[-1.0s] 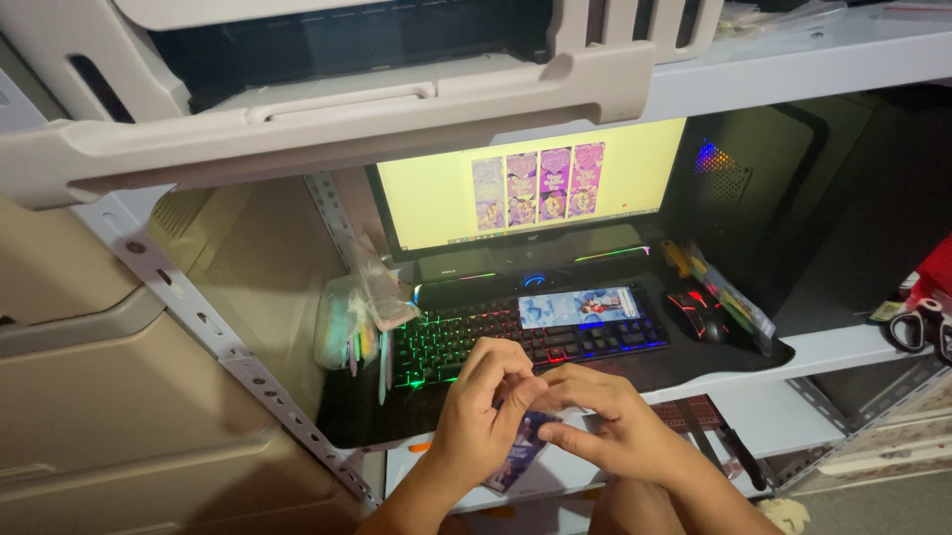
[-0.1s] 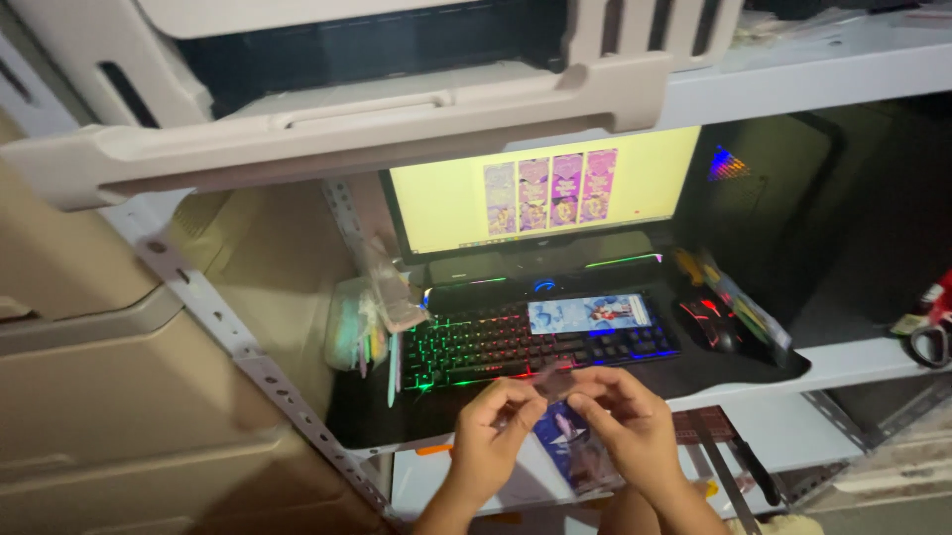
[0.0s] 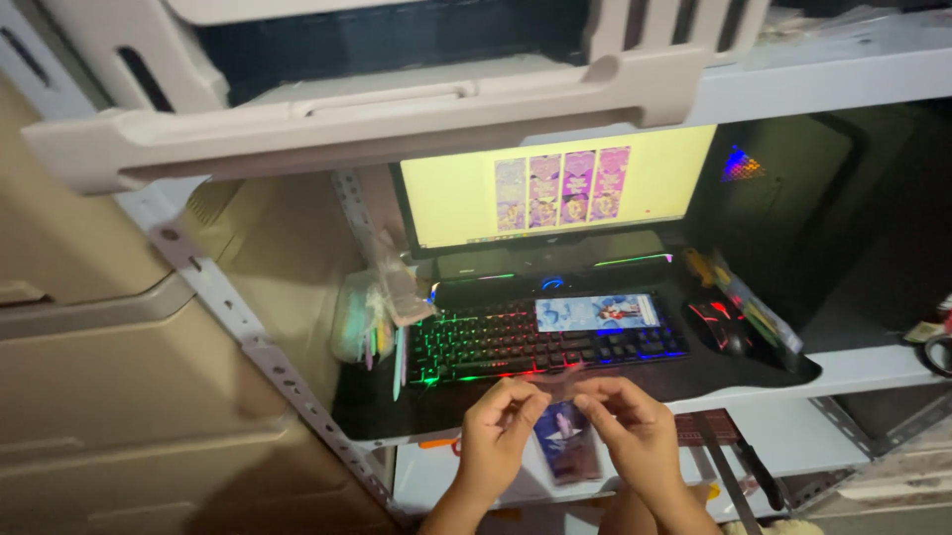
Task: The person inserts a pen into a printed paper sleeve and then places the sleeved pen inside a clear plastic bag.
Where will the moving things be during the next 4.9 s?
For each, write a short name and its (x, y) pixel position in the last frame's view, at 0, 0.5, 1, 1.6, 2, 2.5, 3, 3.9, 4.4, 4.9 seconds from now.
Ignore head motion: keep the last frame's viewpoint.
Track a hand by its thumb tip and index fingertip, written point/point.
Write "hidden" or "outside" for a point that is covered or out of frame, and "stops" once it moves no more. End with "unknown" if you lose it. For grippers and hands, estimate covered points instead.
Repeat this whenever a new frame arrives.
clear plastic bag with pen in printed paper sleeve: (565, 437) (550, 468) (553, 449) (545, 477) (566, 483) (586, 486) (595, 475) stops
left hand: (542, 399)/(546, 403) (512, 395)/(525, 415) (528, 399)/(532, 372) (539, 410)/(563, 406) (544, 416)/(519, 367) (583, 412)/(584, 405) (587, 406)/(581, 413) (587, 408)/(583, 418) (572, 402)/(573, 408) (584, 416)/(582, 405)
right hand: (580, 401)/(579, 393) (567, 430)/(547, 400) (561, 431)/(565, 437) (571, 426)/(568, 413) (583, 418)/(579, 411) (589, 424)/(579, 424) (597, 437)/(585, 428) (599, 434)/(587, 427) stops

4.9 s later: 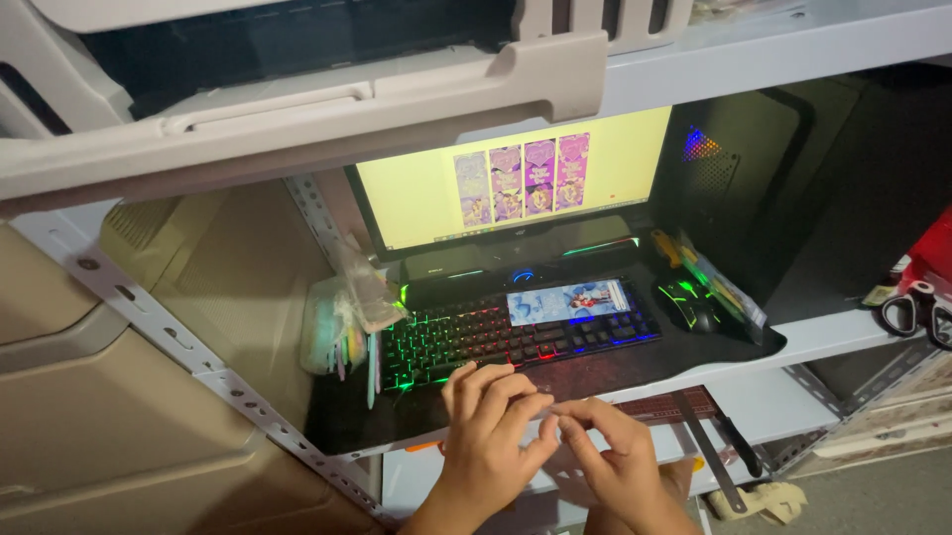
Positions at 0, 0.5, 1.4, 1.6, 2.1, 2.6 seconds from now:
clear plastic bag with pen in printed paper sleeve: (567, 470) (567, 472) (574, 452) (571, 456) (563, 452) (558, 452)
left hand: (551, 411)/(547, 401) (545, 405)/(543, 412) (381, 367)/(386, 373) (341, 367)/(347, 366) (365, 391)/(360, 379) (383, 434)/(347, 402)
right hand: (565, 420)/(554, 414) (563, 427)/(551, 423) (589, 400)/(583, 392) (584, 402)/(578, 392) (576, 403)/(568, 396) (570, 404)/(564, 396)

